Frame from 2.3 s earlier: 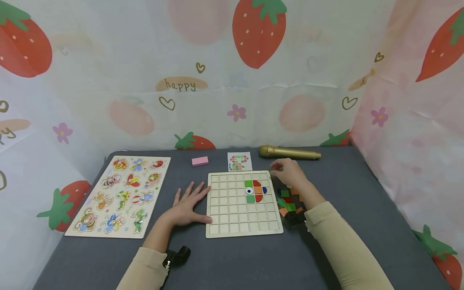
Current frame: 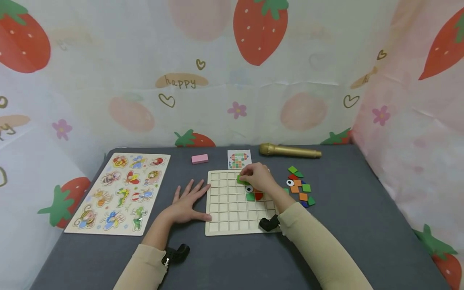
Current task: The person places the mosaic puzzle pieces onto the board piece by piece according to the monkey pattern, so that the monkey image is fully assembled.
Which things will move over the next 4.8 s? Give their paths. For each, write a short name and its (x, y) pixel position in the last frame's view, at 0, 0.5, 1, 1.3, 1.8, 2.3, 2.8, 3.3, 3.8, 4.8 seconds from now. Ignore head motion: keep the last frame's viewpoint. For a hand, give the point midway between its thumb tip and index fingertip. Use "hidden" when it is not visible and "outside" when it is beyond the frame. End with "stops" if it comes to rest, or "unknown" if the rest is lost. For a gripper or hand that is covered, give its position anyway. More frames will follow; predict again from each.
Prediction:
light green square tile: (292, 169) (292, 169) (292, 169) (292, 169) (292, 169) (291, 169) (286, 169) (258, 168) (241, 175) (231, 182)
right hand: (236, 175) (235, 178) (240, 173) (249, 170) (271, 163) (283, 164) (278, 167) (255, 165) (239, 171) (228, 178)

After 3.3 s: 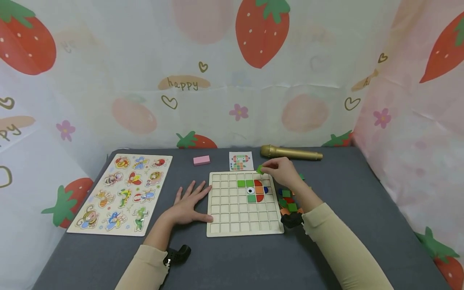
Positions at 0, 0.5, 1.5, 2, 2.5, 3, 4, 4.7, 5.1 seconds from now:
light green square tile: (260, 170) (242, 177) (232, 184) stops
right hand: (257, 166) (240, 173) (229, 180) (238, 175) (256, 174) (274, 176) (286, 176) (288, 176) (292, 174)

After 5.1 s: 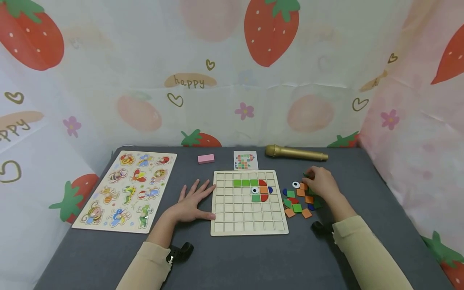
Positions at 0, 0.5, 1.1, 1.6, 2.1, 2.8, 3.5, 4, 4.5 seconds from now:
red quarter-circle tile: (304, 179) (307, 179) (302, 176) (287, 170) (261, 174) (237, 179) (228, 183) stops
right hand: (296, 175) (300, 178) (298, 177) (280, 168) (258, 171) (236, 174) (226, 178) (228, 178) (243, 175)

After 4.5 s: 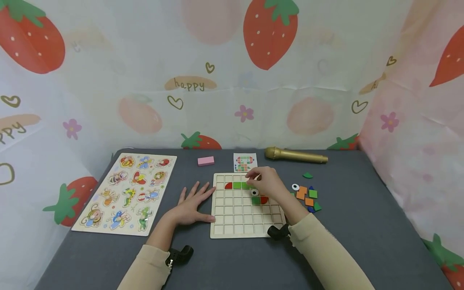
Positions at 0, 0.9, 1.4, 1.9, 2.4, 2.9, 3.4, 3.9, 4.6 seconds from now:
orange square tile: (300, 196) (300, 196) (300, 196) (300, 195) (300, 195) (292, 192) (272, 192) (248, 189) (229, 192)
right hand: (243, 178) (270, 178) (289, 185) (291, 190) (291, 193) (282, 189) (266, 187) (244, 186) (227, 186)

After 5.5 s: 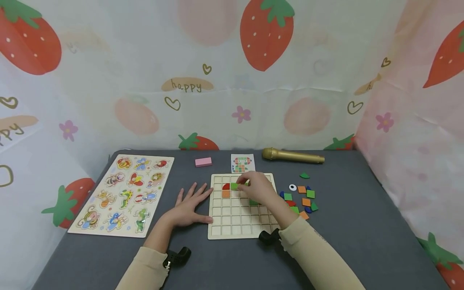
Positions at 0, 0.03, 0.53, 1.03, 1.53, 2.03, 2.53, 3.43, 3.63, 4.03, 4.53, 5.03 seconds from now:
blue semicircle tile: (281, 194) (281, 194) (281, 194) (281, 194) (281, 194) (280, 193) (278, 189) (255, 183) (249, 184) (238, 185) (223, 190) (218, 194)
right hand: (234, 183) (235, 183) (255, 184) (273, 187) (274, 191) (274, 191) (272, 185) (250, 179) (244, 179) (235, 180) (221, 184) (215, 188)

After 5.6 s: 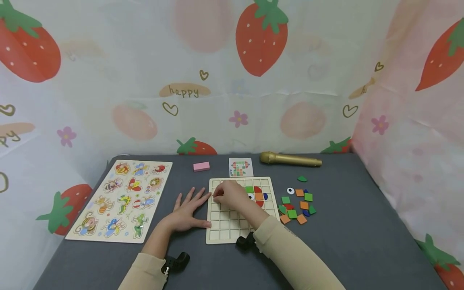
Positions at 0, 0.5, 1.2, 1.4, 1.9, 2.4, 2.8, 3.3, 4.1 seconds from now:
round white eye tile: (291, 191) (291, 191) (291, 191) (291, 191) (290, 191) (290, 190) (287, 189) (270, 190) (238, 194)
right hand: (212, 195) (218, 191) (243, 186) (255, 184) (278, 183) (283, 186) (281, 186) (265, 186) (236, 189)

